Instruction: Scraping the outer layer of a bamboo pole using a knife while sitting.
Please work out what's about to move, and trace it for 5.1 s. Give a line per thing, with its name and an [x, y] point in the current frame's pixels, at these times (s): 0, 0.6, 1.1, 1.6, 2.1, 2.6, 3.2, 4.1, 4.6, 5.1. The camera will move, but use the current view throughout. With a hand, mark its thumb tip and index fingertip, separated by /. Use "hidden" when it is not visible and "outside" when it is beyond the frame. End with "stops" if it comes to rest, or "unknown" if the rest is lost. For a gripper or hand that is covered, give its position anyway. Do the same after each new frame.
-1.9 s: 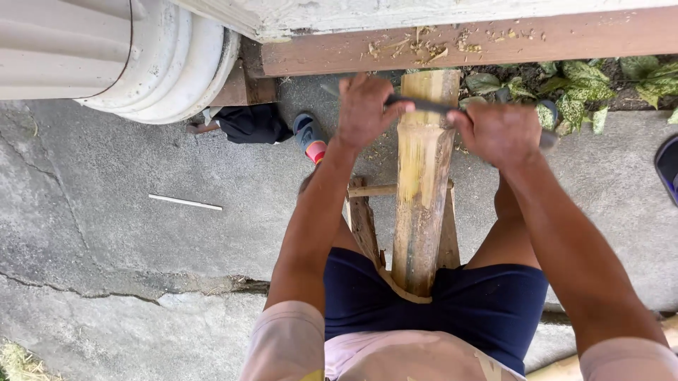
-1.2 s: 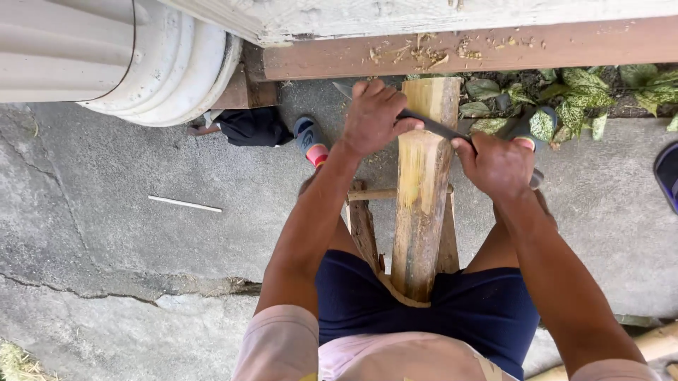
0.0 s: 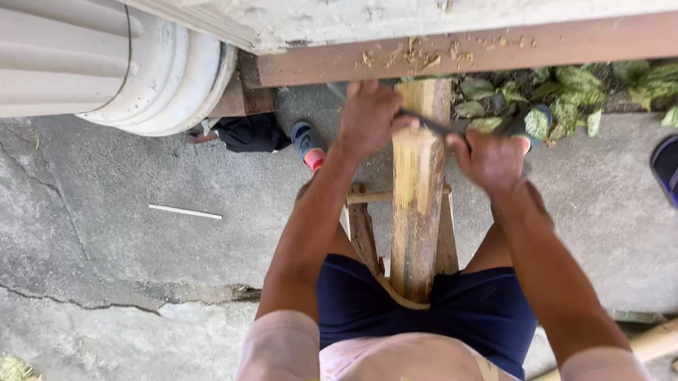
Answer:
long dark-bladed knife: [431, 125] [439, 106] [436, 124] [437, 113] [438, 118] [438, 119] [433, 112] [439, 151] [420, 190] [421, 143]
left hand: [419, 115]/[395, 106] [420, 112]/[395, 100] [415, 125]/[392, 108] [411, 117]/[388, 103] [407, 121]/[381, 116] [406, 126]/[384, 120] [404, 123]/[381, 119] [419, 153]/[392, 145] [359, 185]/[348, 177] [345, 133]/[343, 133]
right hand: [452, 138]/[471, 154] [449, 114]/[477, 131] [451, 132]/[477, 150] [451, 121]/[481, 140] [440, 124]/[470, 130] [446, 126]/[479, 142] [442, 121]/[473, 129] [449, 159]/[476, 166] [455, 190]/[468, 191] [466, 134]/[475, 145]

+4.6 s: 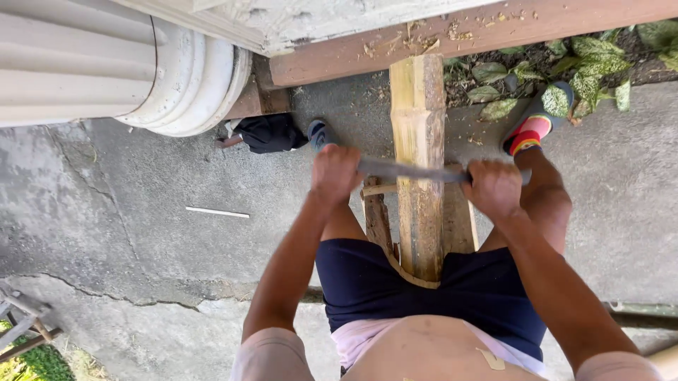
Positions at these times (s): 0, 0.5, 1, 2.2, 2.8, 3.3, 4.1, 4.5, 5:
long dark-bladed knife: [424, 174] [422, 126] [419, 154] [421, 166] [421, 159] [424, 89] [421, 138] [418, 151] [417, 149]
left hand: [363, 171]/[352, 163] [347, 121]/[345, 121] [350, 150]/[345, 151] [353, 164]/[348, 163] [354, 151]/[352, 152] [352, 87]/[352, 90] [355, 132]/[351, 135] [355, 136]/[352, 139] [351, 137]/[348, 138]
right hand: [462, 173]/[476, 173] [468, 114]/[478, 125] [461, 153]/[466, 152] [455, 153]/[465, 161] [462, 156]/[465, 157] [473, 83]/[483, 97] [461, 135]/[464, 138] [459, 152]/[460, 154] [453, 147]/[456, 145]

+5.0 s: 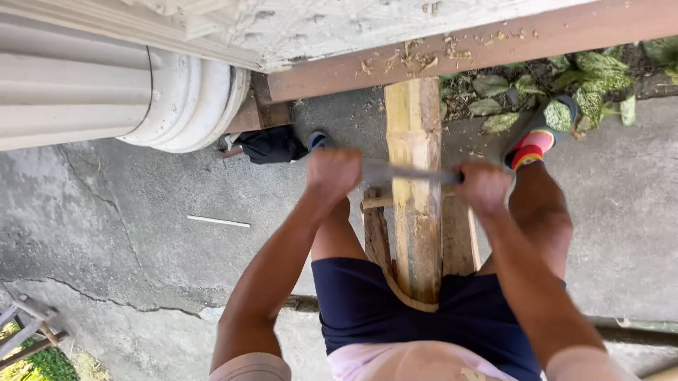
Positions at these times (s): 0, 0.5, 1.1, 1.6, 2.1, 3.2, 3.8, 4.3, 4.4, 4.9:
long dark-bladed knife: [417, 174] [416, 165] [425, 95] [421, 92] [427, 118] [429, 124] [427, 115] [429, 108] [430, 92] [436, 172]
left hand: [350, 163]/[347, 164] [349, 166]/[348, 161] [390, 105]/[361, 105] [383, 103]/[358, 104] [391, 129]/[365, 133] [398, 135]/[372, 134] [402, 125]/[376, 123] [400, 114]/[373, 114] [400, 98]/[373, 95] [410, 179]/[386, 173]
right hand: [454, 171]/[458, 169] [461, 158]/[470, 160] [448, 98]/[467, 107] [433, 101]/[457, 103] [440, 123]/[467, 129] [443, 127]/[469, 134] [443, 120]/[465, 127] [446, 112]/[468, 124] [447, 96]/[460, 108] [455, 179]/[473, 180]

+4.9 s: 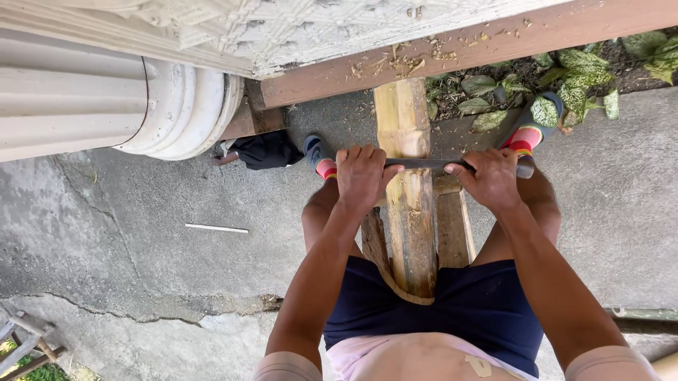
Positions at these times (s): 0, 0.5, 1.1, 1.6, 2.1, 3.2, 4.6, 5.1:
long dark-bladed knife: [428, 163] [409, 141] [409, 97] [406, 84] [406, 88] [402, 87] [401, 79] [410, 81]
left hand: [402, 170]/[379, 166] [358, 142]/[346, 138] [347, 93]/[346, 90] [343, 81]/[342, 79] [341, 84]/[341, 78] [340, 75]/[340, 75] [344, 78]/[341, 72] [385, 91]/[359, 92]
right hand: [447, 169]/[465, 169] [456, 136]/[468, 125] [465, 85]/[479, 103] [452, 93]/[466, 98] [453, 91]/[465, 101] [452, 95]/[463, 100] [444, 88]/[462, 93] [433, 81]/[443, 88]

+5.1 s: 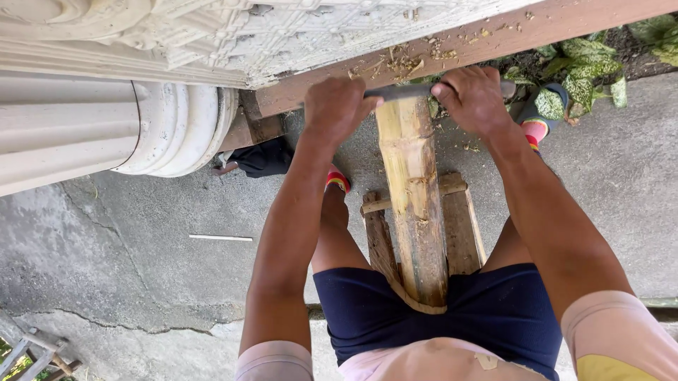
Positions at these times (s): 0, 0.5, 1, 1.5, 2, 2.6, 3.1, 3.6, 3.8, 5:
long dark-bladed knife: [408, 91] [407, 93] [413, 143] [413, 137] [413, 114] [412, 141] [407, 115] [410, 142] [410, 153] [414, 190]
left hand: [381, 104]/[354, 105] [382, 114]/[355, 119] [391, 156]/[364, 159] [391, 148]/[362, 150] [387, 121]/[366, 122] [390, 151]/[363, 147] [385, 135]/[360, 137] [388, 147]/[361, 148] [388, 167]/[364, 164] [393, 203]/[367, 206]
right hand: [432, 89]/[444, 95] [434, 93]/[446, 102] [444, 129]/[452, 135] [441, 132]/[447, 135] [436, 111]/[445, 116] [445, 137]/[447, 143] [437, 114]/[443, 123] [443, 135]/[447, 139] [439, 153]/[442, 154] [444, 186]/[449, 187]

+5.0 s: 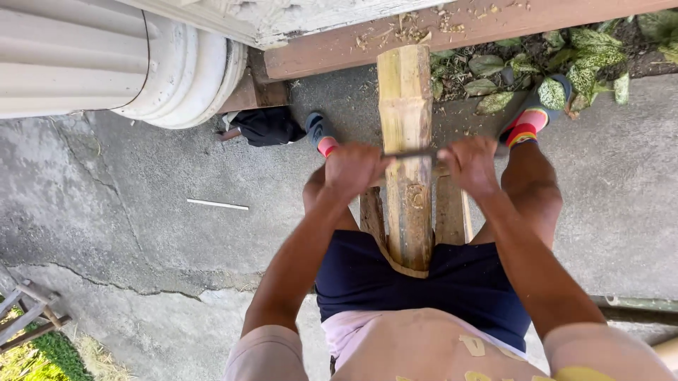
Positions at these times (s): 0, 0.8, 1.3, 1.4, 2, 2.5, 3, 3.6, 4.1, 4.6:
long dark-bladed knife: [413, 152] [412, 162] [411, 95] [413, 117] [414, 104] [415, 153] [419, 176] [421, 101] [417, 187] [423, 120]
left hand: [392, 161]/[367, 164] [383, 175]/[360, 178] [381, 108]/[354, 114] [385, 128]/[358, 133] [388, 113]/[361, 115] [387, 164]/[366, 162] [388, 178]/[367, 176] [403, 109]/[378, 100] [395, 191]/[373, 191] [391, 138]/[374, 117]
right hand: [442, 151]/[447, 154] [431, 160]/[444, 160] [433, 89]/[447, 93] [434, 110]/[445, 111] [439, 104]/[451, 107] [442, 147]/[457, 152] [440, 176]/[453, 178] [449, 104]/[457, 111] [439, 187]/[449, 187] [450, 147]/[466, 146]

